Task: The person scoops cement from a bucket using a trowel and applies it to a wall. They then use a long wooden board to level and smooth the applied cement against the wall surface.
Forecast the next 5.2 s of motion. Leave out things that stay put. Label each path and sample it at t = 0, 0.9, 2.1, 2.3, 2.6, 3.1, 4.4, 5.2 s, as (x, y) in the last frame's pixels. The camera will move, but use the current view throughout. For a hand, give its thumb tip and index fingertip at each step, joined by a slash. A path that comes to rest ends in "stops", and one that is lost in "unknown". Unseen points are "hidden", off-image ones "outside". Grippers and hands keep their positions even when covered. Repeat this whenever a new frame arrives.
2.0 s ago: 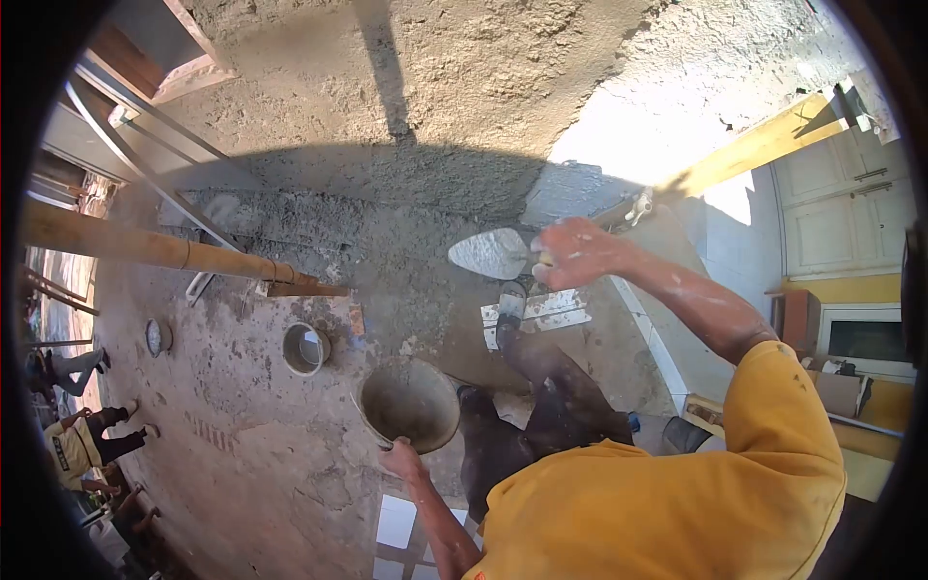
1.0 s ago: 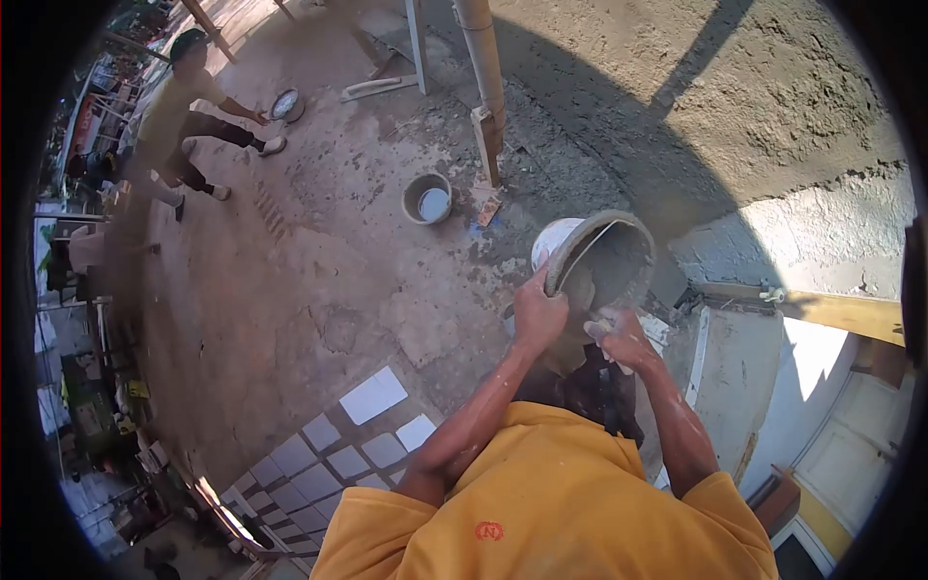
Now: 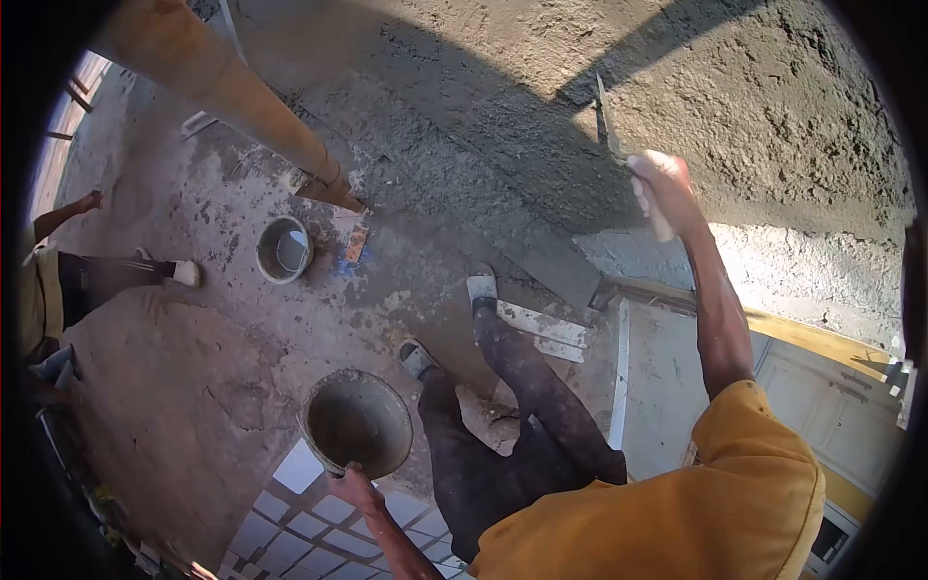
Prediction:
pointed steel trowel with wooden handle: (612, 133) (560, 375) (823, 83) (844, 160) (494, 358) (529, 382) (413, 420) (422, 217)
cement-coated mortar bucket: (357, 423) (508, 432) (339, 441) (366, 422) (462, 403) (491, 446) (419, 407) (393, 350)
left hand: (357, 463)/(338, 448) (457, 486)/(434, 430) (341, 489)/(321, 474) (362, 466)/(341, 448) (426, 450)/(410, 416) (441, 480)/(424, 433) (379, 463)/(358, 424) (395, 380)/(382, 377)
right hand: (620, 172)/(617, 184) (533, 427)/(541, 410) (829, 141)/(825, 166) (865, 228)/(861, 257) (534, 411)/(537, 392) (530, 448)/(538, 433) (452, 453)/(461, 454) (435, 223)/(444, 219)

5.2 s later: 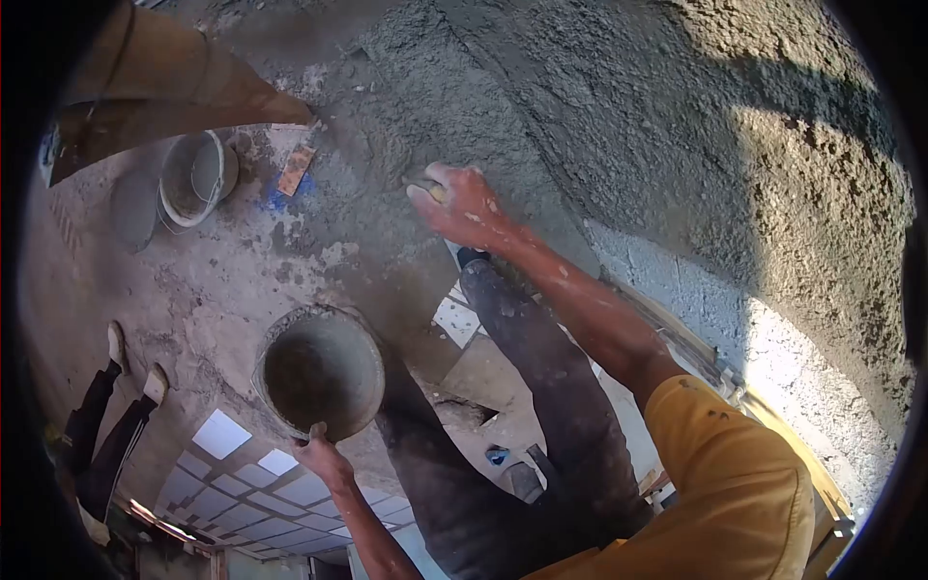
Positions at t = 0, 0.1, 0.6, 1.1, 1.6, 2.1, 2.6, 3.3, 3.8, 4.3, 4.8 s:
pointed steel trowel with wooden handle: (394, 171) (372, 178) (524, 177) (459, 249) (438, 307) (359, 360) (441, 187) (536, 82) (523, 221) (487, 156) (449, 172)
cement-coated mortar bucket: (320, 373) (325, 370) (398, 287) (429, 289) (386, 363) (392, 349) (315, 297) (331, 339) (376, 266) (344, 226) (309, 181)
left hand: (321, 423)/(303, 412) (325, 415)/(309, 406) (384, 332)/(371, 314) (378, 348)/(369, 304) (345, 421)/(308, 364) (326, 425)/(307, 379) (300, 364)/(278, 341) (326, 383)/(313, 371) (356, 305)/(348, 293) (328, 263)/(319, 254) (293, 223)/(282, 214)
right hand: (418, 190)/(435, 182) (408, 185)/(419, 181) (562, 210)/(566, 203) (484, 315)/(489, 298) (452, 367)/(455, 360) (407, 415)/(410, 385) (452, 251)/(477, 245) (543, 114)/(543, 130) (528, 243)/(540, 235) (491, 189)/(498, 184) (458, 200)/(464, 194)

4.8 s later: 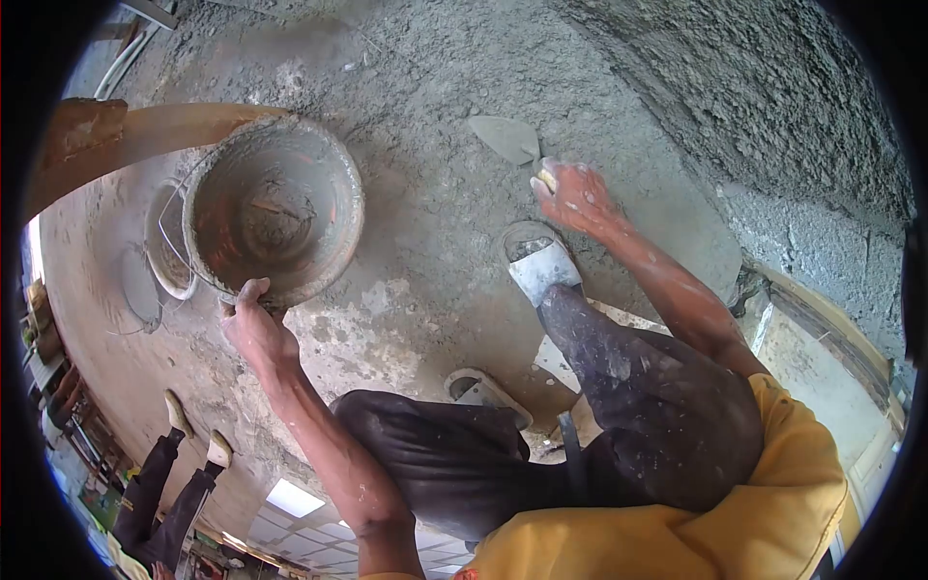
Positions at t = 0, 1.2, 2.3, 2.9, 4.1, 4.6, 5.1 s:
pointed steel trowel with wooden handle: (513, 142) (575, 102) (572, 177) (561, 81) (628, 156) (623, 144) (647, 131)
cement-coated mortar bucket: (274, 212) (385, 162) (392, 143) (404, 142) (391, 138) (401, 135) (402, 135)
left hand: (261, 284)/(246, 272) (360, 203)/(344, 174) (369, 193)/(364, 180) (377, 187)/(377, 176) (361, 187)/(361, 185) (379, 184)/(375, 172) (376, 186)/(372, 174)
right hand: (539, 185)/(547, 174) (576, 125)/(589, 123) (610, 189)/(611, 194) (557, 106)/(570, 106) (642, 171)/(652, 179) (632, 162)/(642, 169) (644, 154)/(658, 165)

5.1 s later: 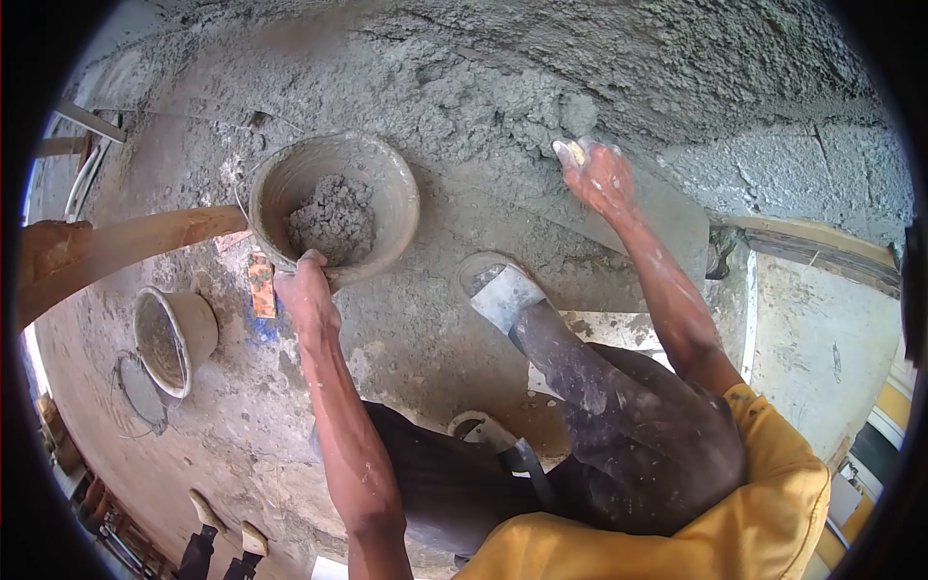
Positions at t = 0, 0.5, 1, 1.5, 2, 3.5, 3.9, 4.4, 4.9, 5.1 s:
pointed steel trowel with wooden handle: (557, 128) (517, 176) (554, 144) (516, 138) (308, 212) (429, 193) (440, 181) (530, 193) (505, 116) (473, 130)
cement-coated mortar bucket: (335, 206) (322, 217) (331, 206) (337, 203) (317, 226) stops
grey water bucket: (173, 338) (173, 338) (173, 338) (173, 338) (173, 338) (207, 300) (187, 342) (209, 376) stops
left hand: (317, 258)/(313, 248) (304, 267)/(302, 261) (312, 257)/(309, 252) (320, 248)/(318, 246) (220, 315)/(235, 313) (226, 387)/(221, 372) (205, 396)/(207, 380) (234, 391)/(241, 379) (248, 282)/(257, 265) (250, 272)/(265, 269)
right hand: (559, 151)/(580, 157) (555, 195)/(566, 201) (569, 155)/(585, 154) (536, 164)/(556, 160) (381, 220)/(382, 200) (473, 240)/(488, 240) (486, 235)/(495, 228) (554, 202)/(568, 206) (522, 145)/(540, 141) (493, 152)/(513, 142)

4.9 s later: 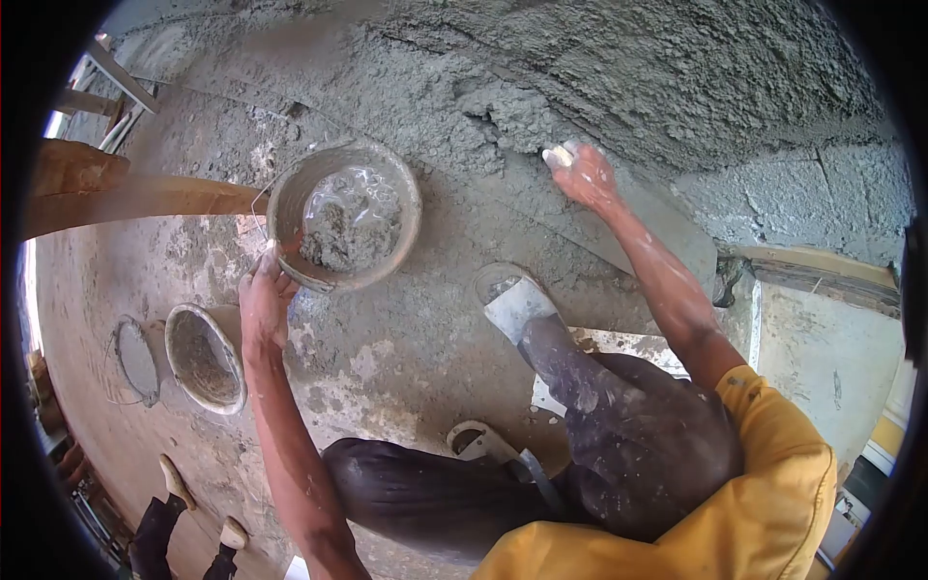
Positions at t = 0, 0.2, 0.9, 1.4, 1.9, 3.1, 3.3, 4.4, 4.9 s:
pointed steel trowel with wooden handle: (534, 133) (507, 139) (326, 247) (301, 238) (310, 225) (279, 233) (333, 205) (286, 203) (323, 215)
left hand: (271, 258)/(281, 245) (274, 250)/(287, 251) (297, 269)/(303, 270) (300, 268)/(305, 268) (303, 266)/(308, 266) (303, 266)/(308, 266) (296, 274)/(303, 274) stops
right hand: (548, 161)/(564, 160) (524, 160)/(542, 154) (363, 234)/(360, 214) (353, 224)/(348, 208) (361, 218)/(354, 201) (315, 220)/(314, 212) (354, 194)/(353, 182) (333, 190)/(330, 180) (345, 203)/(348, 200)

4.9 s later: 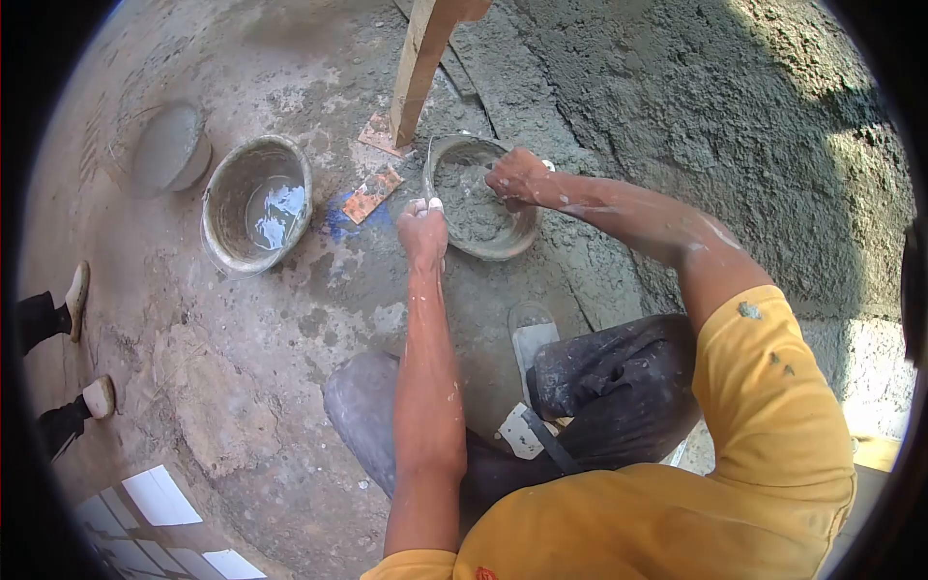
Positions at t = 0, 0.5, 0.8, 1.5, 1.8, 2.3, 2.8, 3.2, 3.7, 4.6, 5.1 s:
pointed steel trowel with wooden handle: (486, 183) (496, 176) (485, 164) (473, 153) (494, 201) (502, 219) (513, 201) (506, 202) (518, 212) (520, 174) (510, 225)
right hand: (509, 188)/(512, 189) (523, 197)/(527, 189) (522, 196)/(523, 189) (502, 165)/(506, 164) (505, 207)/(509, 203) (522, 220)/(527, 210) (526, 207)/(529, 198) (517, 214)/(521, 205) (531, 219)/(537, 213) (531, 208)/(539, 200) (525, 236)/(529, 240)

